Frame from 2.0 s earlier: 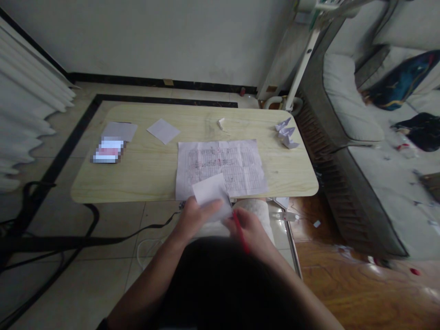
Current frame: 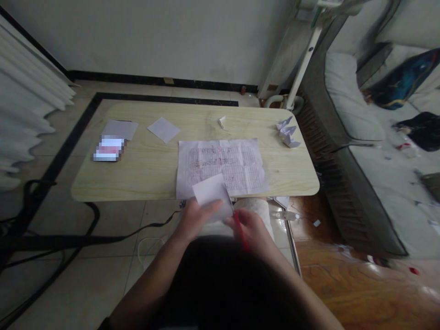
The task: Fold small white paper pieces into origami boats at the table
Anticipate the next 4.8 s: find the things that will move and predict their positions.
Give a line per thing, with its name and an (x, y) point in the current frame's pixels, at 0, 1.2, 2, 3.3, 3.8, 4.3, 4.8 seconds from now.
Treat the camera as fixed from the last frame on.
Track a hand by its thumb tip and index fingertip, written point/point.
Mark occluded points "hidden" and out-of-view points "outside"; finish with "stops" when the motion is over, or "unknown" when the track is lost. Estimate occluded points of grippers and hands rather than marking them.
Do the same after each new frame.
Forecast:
small white paper square: (213, 196) (210, 197) (211, 197) (208, 194) (212, 200) (213, 202) (216, 205)
left hand: (223, 201)/(219, 199) (217, 193)/(214, 192) (217, 194)/(215, 194) (219, 196)/(213, 192) (218, 194)/(215, 193) (221, 197)/(217, 195) (224, 201)/(220, 198)
right hand: (224, 219)/(230, 226) (224, 218)/(231, 228) (224, 230)/(229, 223) (222, 229)/(226, 224) (227, 222)/(233, 222) (224, 226)/(231, 228) (225, 217)/(229, 219)

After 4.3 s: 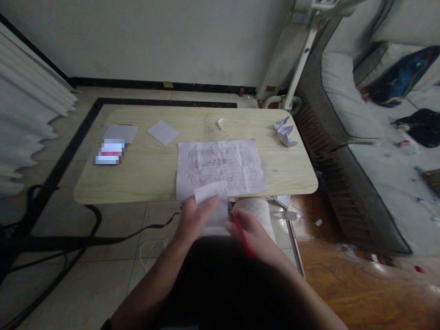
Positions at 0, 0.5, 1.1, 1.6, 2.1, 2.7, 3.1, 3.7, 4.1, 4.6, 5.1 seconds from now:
red-handled scissors: (236, 219) (236, 212) (235, 212) (235, 213) (233, 183) (245, 148) (249, 151) (254, 138) (254, 145) (253, 149) (259, 151)
small white paper square: (212, 202) (215, 205) (215, 207) (216, 208) (214, 178) (203, 170) (200, 172) (195, 170) stops
left hand: (219, 196)/(216, 195) (223, 200)/(219, 197) (223, 203)/(219, 203) (222, 204)/(219, 204) (220, 172)/(216, 171) (196, 163)/(201, 166) (194, 167)/(200, 165) (188, 169)/(194, 159) stops
right hand: (223, 225)/(230, 227) (224, 216)/(228, 219) (224, 216)/(227, 217) (224, 216)/(228, 220) (222, 183)/(228, 192) (233, 149)/(239, 155) (242, 151)/(250, 157) (252, 142)/(257, 144) (257, 145)/(260, 148) (259, 148)/(260, 152) (234, 155)/(237, 156)

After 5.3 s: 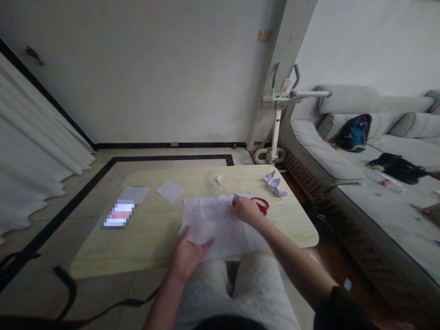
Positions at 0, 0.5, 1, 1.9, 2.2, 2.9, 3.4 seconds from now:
right hand: (235, 207)/(235, 207) (236, 208)/(236, 211) (237, 210)/(235, 210) (230, 209)/(222, 208) (229, 208)/(226, 210) (246, 189)/(243, 187) (254, 206)/(252, 204)

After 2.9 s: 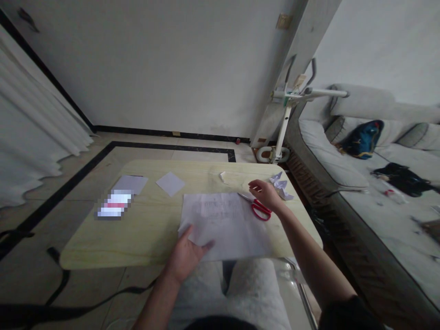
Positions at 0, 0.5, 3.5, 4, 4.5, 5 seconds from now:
red-handled scissors: (256, 207) (253, 204) (258, 178) stops
small white paper square: (198, 229) (198, 229) (200, 227) (203, 227) (220, 223) (222, 184)
left hand: (191, 228)/(199, 215) (191, 228)/(198, 214) (195, 226)/(200, 217) (200, 225)/(208, 216) (223, 217)/(221, 214) (209, 174)/(217, 181)
right hand: (250, 190)/(248, 187) (257, 207)/(255, 205) unknown

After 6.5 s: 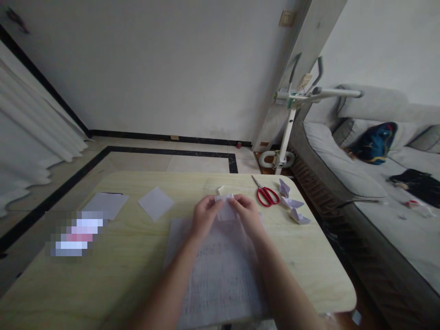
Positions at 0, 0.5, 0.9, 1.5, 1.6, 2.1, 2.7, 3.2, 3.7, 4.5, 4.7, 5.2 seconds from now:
small white paper square: (225, 208) (225, 208) (225, 210) (225, 209) (224, 209) (223, 211) (224, 206) (219, 202) (222, 199) (217, 198) (215, 199) (213, 195)
left hand: (224, 200)/(223, 199) (222, 200)/(224, 200) (222, 199)/(224, 200) (221, 199)/(223, 206) (221, 199)/(222, 205) (219, 200)/(221, 204) (221, 201)/(221, 205) (216, 198)/(216, 204) (219, 199)/(219, 207) (216, 198)/(216, 204) (217, 198)/(215, 209) (215, 196)/(212, 206)
right hand: (229, 199)/(229, 203) (229, 199)/(229, 204) (228, 200)/(230, 205) (227, 199)/(231, 207) (227, 199)/(231, 207) (229, 200)/(230, 209) (229, 200)/(233, 208) (224, 203)/(226, 213) (227, 200)/(228, 210) (224, 204)/(228, 214) (225, 202)/(229, 214) (225, 197)/(226, 201)

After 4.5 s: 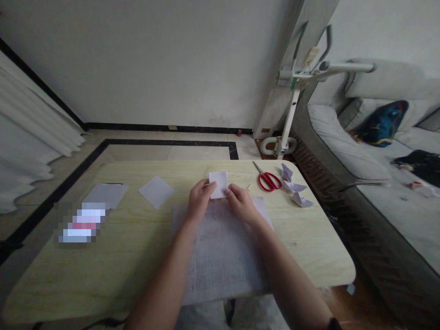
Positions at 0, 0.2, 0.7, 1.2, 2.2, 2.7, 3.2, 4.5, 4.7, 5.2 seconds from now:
red-handled scissors: (267, 179) (267, 179) (267, 179) (267, 179) (260, 177) (265, 181) (256, 205) (259, 205) (261, 202) (255, 207)
left hand: (217, 183)/(217, 190) (218, 184)/(216, 195) (215, 181)/(214, 192) (215, 182)/(215, 196) (215, 184)/(213, 186) (215, 184)/(211, 181) (217, 183)/(215, 183) (215, 182)/(216, 185) (216, 183)/(218, 188) (218, 185)/(219, 195)
right hand: (225, 190)/(230, 200) (226, 187)/(231, 199) (227, 183)/(227, 187) (231, 185)/(232, 190) (263, 177)/(267, 174) (257, 183)/(267, 182) (246, 206)/(248, 211) (257, 204)/(264, 206) (262, 201)/(266, 202) (254, 197)/(258, 202)

